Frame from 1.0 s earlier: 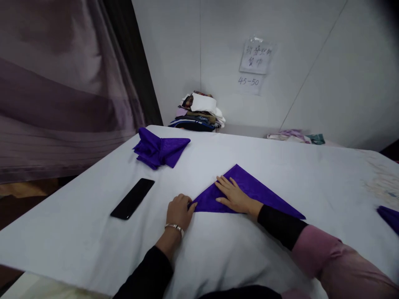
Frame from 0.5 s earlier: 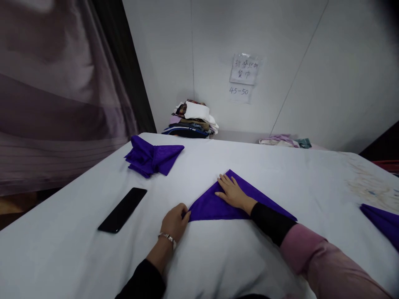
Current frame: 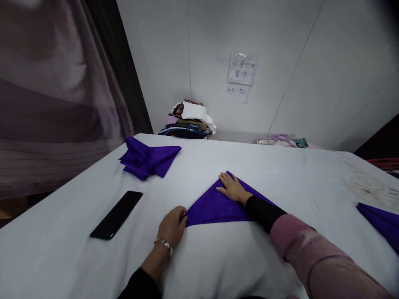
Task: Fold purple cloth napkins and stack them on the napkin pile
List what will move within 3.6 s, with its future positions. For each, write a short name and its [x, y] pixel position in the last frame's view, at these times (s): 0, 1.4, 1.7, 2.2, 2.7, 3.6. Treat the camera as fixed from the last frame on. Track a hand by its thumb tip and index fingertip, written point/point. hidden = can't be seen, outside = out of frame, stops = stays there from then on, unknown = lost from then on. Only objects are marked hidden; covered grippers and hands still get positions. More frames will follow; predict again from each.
left hand: [184, 217]/[187, 215] [221, 207]/[213, 190] [221, 207]/[213, 191] [221, 207]/[212, 190] [207, 221]/[197, 202] [222, 204]/[213, 189]
right hand: [217, 188]/[219, 176] [210, 190]/[210, 178] [215, 180]/[218, 171] [207, 187]/[208, 177] [206, 187]/[208, 177] [247, 201]/[245, 186]

